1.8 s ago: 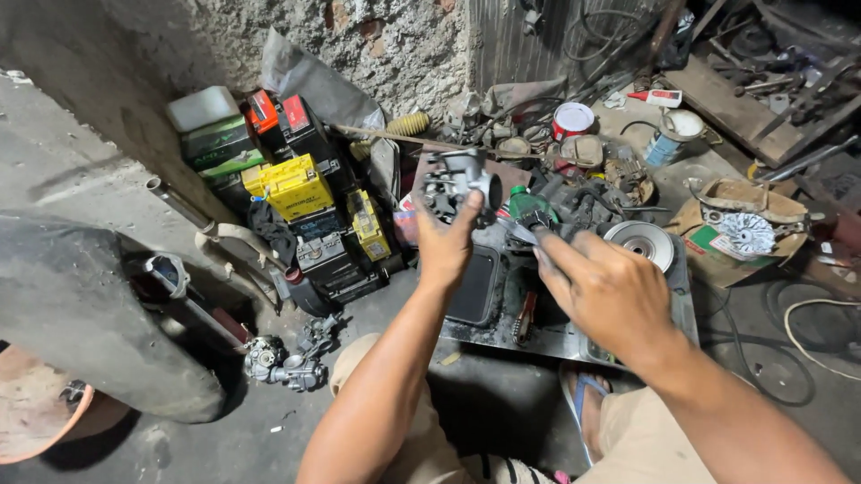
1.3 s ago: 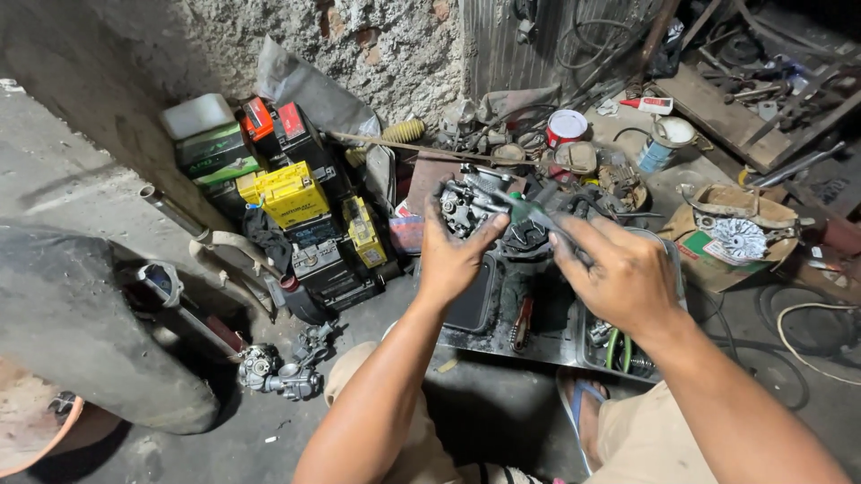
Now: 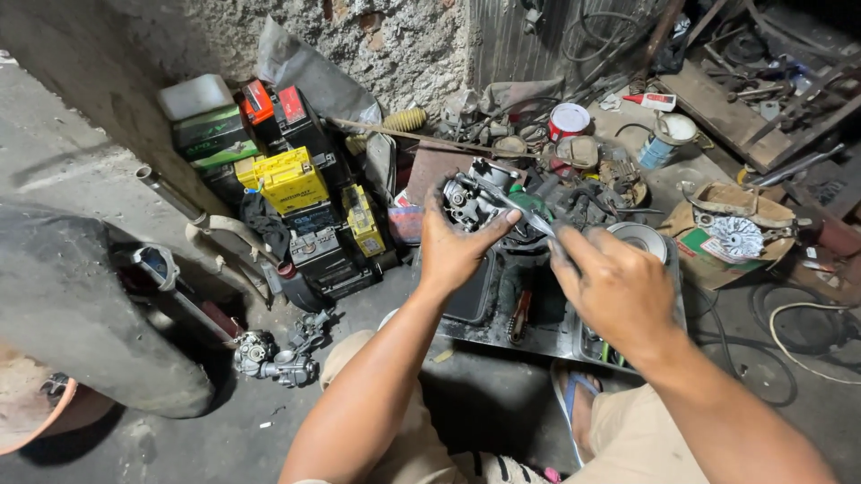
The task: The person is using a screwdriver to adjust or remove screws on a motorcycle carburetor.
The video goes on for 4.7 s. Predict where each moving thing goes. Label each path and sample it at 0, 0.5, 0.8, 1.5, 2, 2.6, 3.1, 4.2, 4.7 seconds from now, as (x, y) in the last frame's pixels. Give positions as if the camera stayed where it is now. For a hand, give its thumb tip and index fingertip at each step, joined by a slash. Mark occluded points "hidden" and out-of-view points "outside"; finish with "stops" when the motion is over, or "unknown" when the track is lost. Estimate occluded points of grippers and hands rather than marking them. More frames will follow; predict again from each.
silver metal carburetor: (476, 198) (477, 194) (476, 190) (470, 192) (471, 192) (472, 194) (475, 194) (474, 198) (527, 220)
grimy gray cleaning brush: (530, 218) (527, 213) (540, 229) (534, 237) (543, 231) (540, 232) (541, 233) (596, 182) (554, 175)
left hand: (517, 220)/(454, 177) (518, 224)/(448, 168) (509, 217)/(449, 180) (506, 213)/(448, 191) (513, 214)/(450, 184) (514, 217)/(446, 175) (514, 223)/(447, 177) (519, 226)/(446, 162) (533, 260)/(505, 182)
right hand: (554, 255)/(557, 241) (544, 237)/(544, 228) (548, 256)/(550, 242) (552, 264)/(550, 251) (560, 256)/(560, 249) (561, 261)/(557, 253) (561, 267)/(559, 252) (595, 214)/(606, 207) (526, 213)/(537, 210)

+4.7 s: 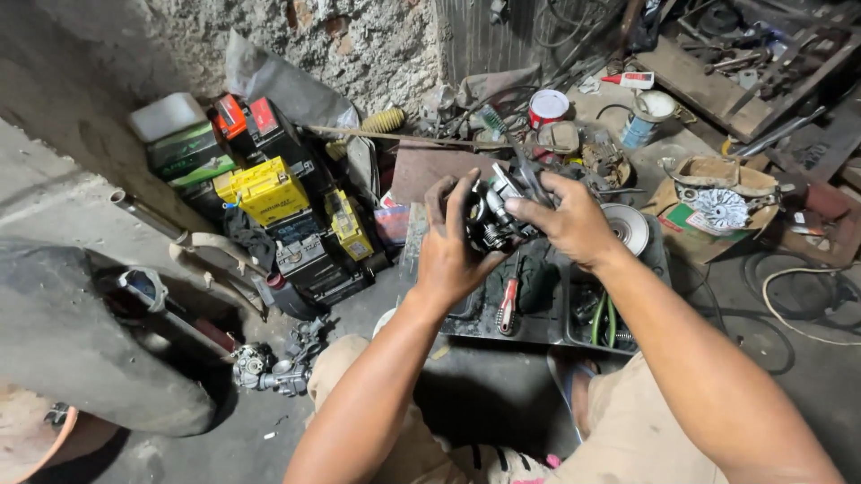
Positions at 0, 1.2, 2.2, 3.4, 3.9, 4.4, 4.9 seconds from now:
silver metal carburetor: (499, 211) (453, 191) (450, 184) (453, 186) (442, 188) (473, 197) (487, 205)
grimy gray cleaning brush: (522, 164) (509, 195) (517, 183) (528, 183) (519, 192) (528, 187) (553, 195)
left hand: (510, 250)/(473, 174) (457, 204)/(438, 201) (409, 193)/(419, 202) (421, 181)/(419, 201) (468, 214)/(411, 198) (493, 246)/(445, 181) (444, 249)/(482, 190)
right hand: (497, 204)/(510, 200) (532, 213)/(534, 209) (535, 194)/(551, 202) (537, 199)/(551, 201) (533, 211)/(543, 204) (547, 207)/(558, 203) (572, 215)/(595, 222)

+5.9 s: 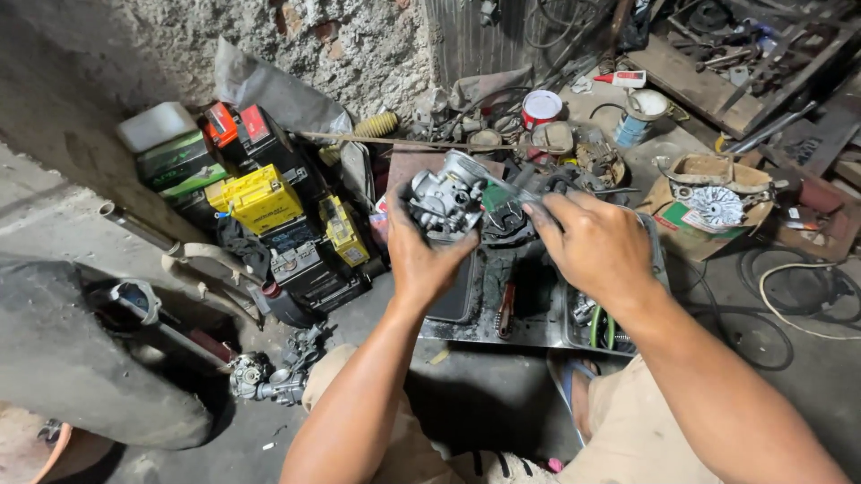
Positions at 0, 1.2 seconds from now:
silver metal carburetor: (447, 199) (474, 209)
grimy gray cleaning brush: (514, 192) (543, 187)
left hand: (474, 237)/(407, 179) (483, 251)/(466, 182)
right hand: (530, 215)/(540, 204) (560, 220)/(575, 204)

